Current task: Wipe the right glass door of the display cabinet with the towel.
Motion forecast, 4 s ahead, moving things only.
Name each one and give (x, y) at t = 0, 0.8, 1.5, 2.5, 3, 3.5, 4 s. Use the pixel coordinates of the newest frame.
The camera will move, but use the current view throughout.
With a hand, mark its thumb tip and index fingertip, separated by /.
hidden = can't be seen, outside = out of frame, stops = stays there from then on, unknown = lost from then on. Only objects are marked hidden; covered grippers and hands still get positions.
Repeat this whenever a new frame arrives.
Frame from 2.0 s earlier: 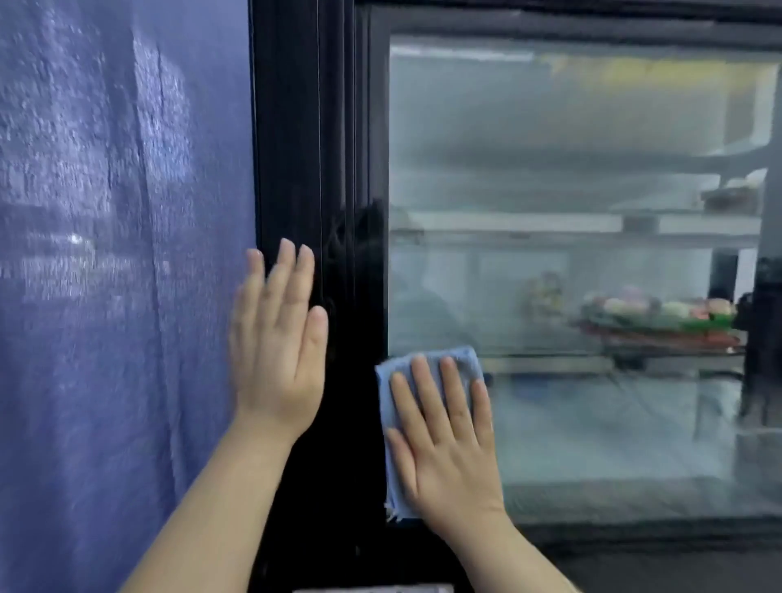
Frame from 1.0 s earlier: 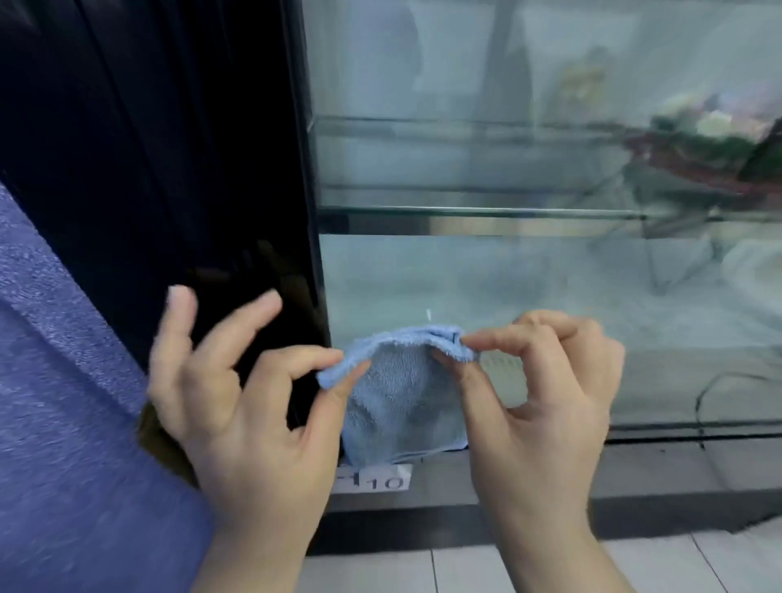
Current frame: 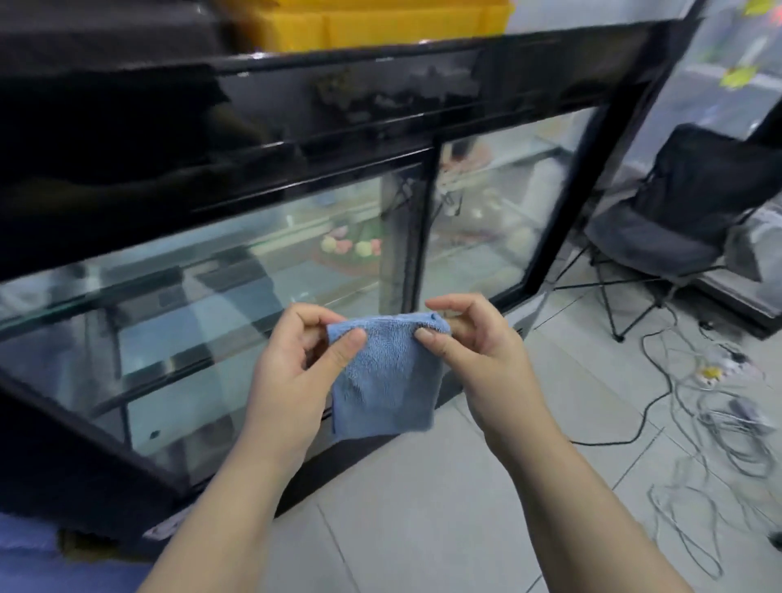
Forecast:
blue microfiber towel: (386, 375) (566, 249) (507, 245) (468, 240) (468, 238) (462, 228) (439, 220)
left hand: (370, 338)/(346, 330) (553, 220)/(538, 227) (488, 232)/(484, 235) (474, 209)/(457, 212) (470, 202)/(452, 206) (440, 236)/(426, 217) (411, 255)/(402, 225)
right hand: (412, 336)/(422, 312) (575, 219)/(577, 227) (511, 217)/(509, 225) (501, 198)/(493, 197) (487, 211)/(483, 210) (469, 217)/(476, 193) (429, 223)/(427, 192)

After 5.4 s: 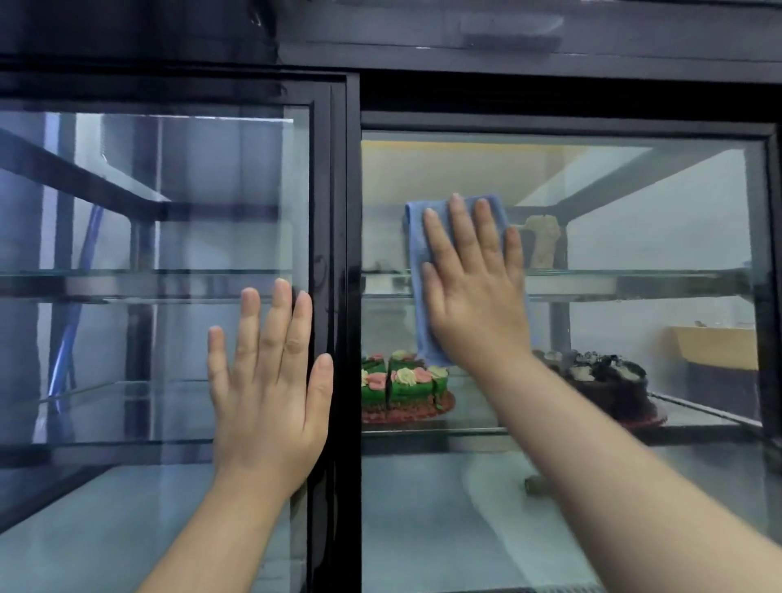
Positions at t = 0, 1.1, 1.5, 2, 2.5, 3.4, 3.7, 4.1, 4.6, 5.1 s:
blue microfiber towel: (462, 279) (478, 451) (456, 576) (525, 486) (542, 514) (583, 392) (555, 382) (554, 295) (535, 176) (609, 208)
left hand: (320, 358)/(296, 295) (328, 462)/(299, 397) (321, 551)/(298, 482) (417, 548)/(390, 471) (433, 494)/(412, 436) (433, 345)/(415, 289) (444, 327)/(423, 270) (443, 220)/(418, 165) (451, 222)/(424, 167) (542, 248)/(518, 193)
right hand: (434, 260)/(441, 206) (451, 427)/(444, 373) (425, 565)/(391, 517) (490, 486)/(479, 432) (512, 535)/(491, 483) (552, 396)/(526, 351) (530, 361)/(510, 311) (527, 274)/(509, 225) (513, 160)/(519, 110) (610, 204)/(604, 156)

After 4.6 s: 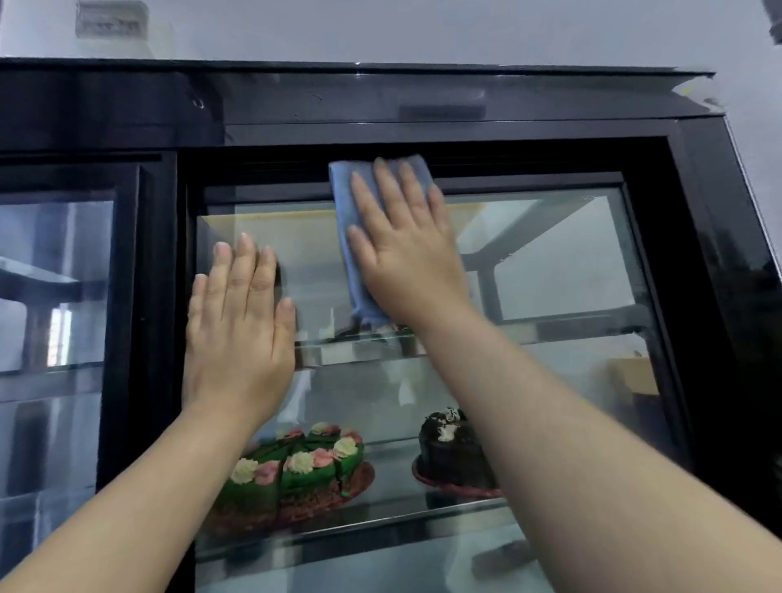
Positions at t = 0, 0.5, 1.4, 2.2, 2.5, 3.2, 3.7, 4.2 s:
blue microfiber towel: (387, 238) (469, 263) (556, 343) (540, 438) (595, 516) outside outside (655, 592)
left hand: (285, 297)/(258, 240) (394, 315)/(366, 258) (399, 435)/(379, 368) (413, 570)/(390, 487) (414, 570)/(388, 491) outside outside/(494, 557) outside/(534, 531)
right hand: (356, 226)/(361, 177) (466, 260)/(457, 214) (527, 320)/(538, 269) (504, 414)/(523, 358) (544, 487)/(550, 429) (554, 568)/(563, 498) (629, 570)/(639, 505) (619, 574)/(608, 504)

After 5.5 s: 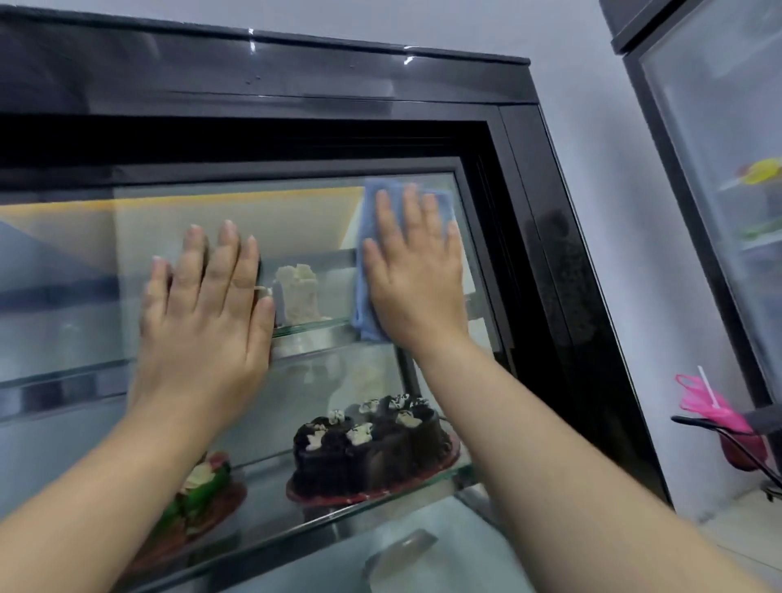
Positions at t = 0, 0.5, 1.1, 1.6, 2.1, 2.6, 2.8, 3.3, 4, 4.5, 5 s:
blue microfiber towel: (404, 262) (351, 253) (119, 287) outside (183, 501) (357, 411) (445, 374) (440, 509) (415, 585) outside outside
left hand: (262, 295)/(237, 234) (108, 274)/(81, 203) outside outside outside (200, 478)/(174, 393) (249, 469)/(220, 386) (249, 463)/(223, 386) outside/(141, 569) outside outside
right hand: (374, 248)/(381, 197) (315, 243)/(311, 193) (53, 284)/(61, 223) outside (140, 501)/(126, 427) (316, 413)/(327, 349) (413, 345)/(424, 293) (405, 489)/(424, 423) (340, 583)/(362, 504) outside outside

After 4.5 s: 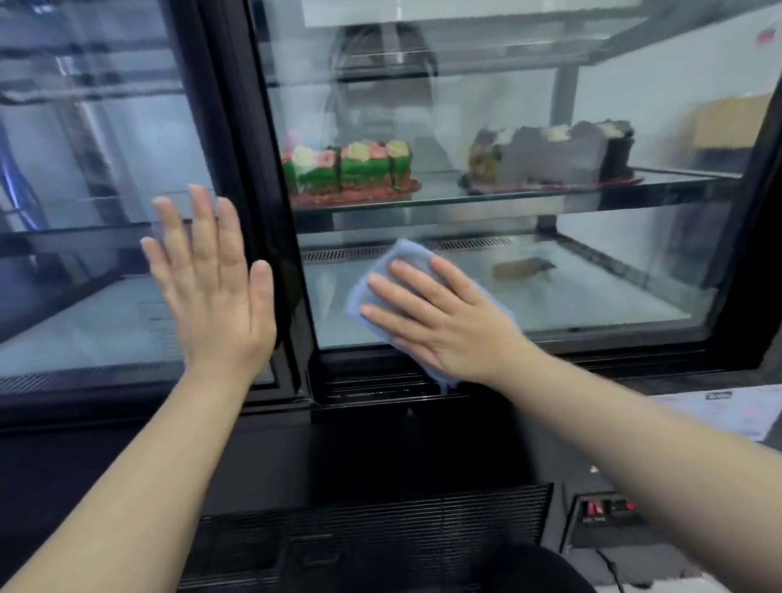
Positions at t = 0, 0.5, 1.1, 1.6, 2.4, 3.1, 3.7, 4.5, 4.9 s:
blue microfiber towel: (425, 312) (363, 335) (375, 350) (379, 358) (383, 390) (665, 360) (719, 344) hidden hidden
left hand: (254, 252)/(213, 194) (258, 254)/(225, 196) (326, 317)/(336, 313) (360, 330)/(352, 319) (346, 392)/(368, 376) (676, 359)/(653, 388) (722, 326)/(736, 353) outside outside
right hand: (399, 321)/(369, 288) (349, 336)/(337, 287) (421, 325)/(395, 318) (393, 331)/(398, 309) (413, 405)/(404, 381) (713, 376)/(683, 363) (749, 365)/(741, 359) unknown

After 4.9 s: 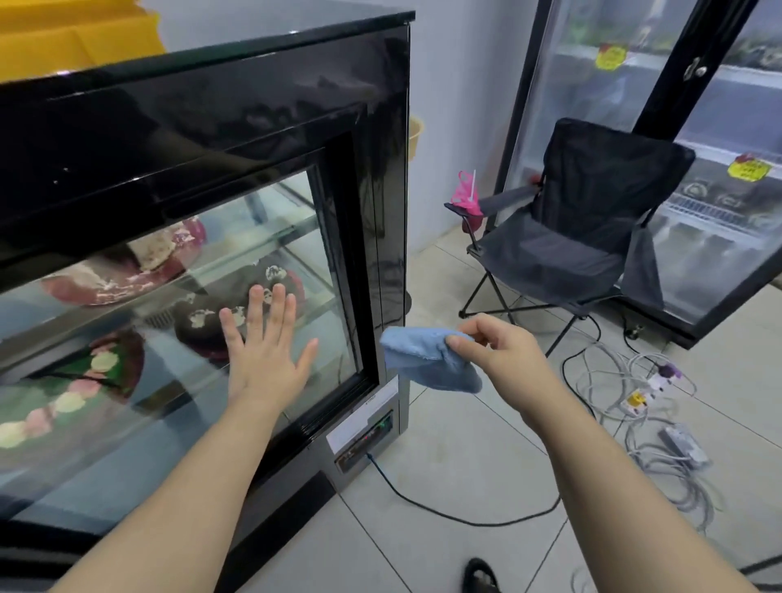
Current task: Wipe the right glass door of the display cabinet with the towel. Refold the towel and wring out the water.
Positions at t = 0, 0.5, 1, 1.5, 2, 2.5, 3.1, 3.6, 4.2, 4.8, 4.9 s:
blue microfiber towel: (430, 357) (522, 255) (556, 200) (514, 118) (495, 68) (433, 79) (398, 91) (405, 70) (405, 86) (409, 53) (409, 61)
left hand: (309, 338)/(280, 294) (528, 242)/(483, 231) (563, 175)/(546, 167) (521, 99)/(507, 99) (481, 65)/(475, 63) (421, 85)/(419, 81) (387, 88)/(389, 77) (399, 57)/(390, 72) (401, 84)/(394, 89) (399, 61)/(398, 43) (397, 65)/(395, 55)
right hand: (452, 337)/(457, 348) (532, 222)/(550, 234) (569, 154)/(559, 180) (528, 93)/(521, 98) (493, 56)/(492, 44) (434, 65)/(428, 68) (404, 85)/(404, 78) (409, 64)/(406, 61) (414, 76)/(403, 84) (413, 45)/(412, 32) (411, 51)/(410, 39)

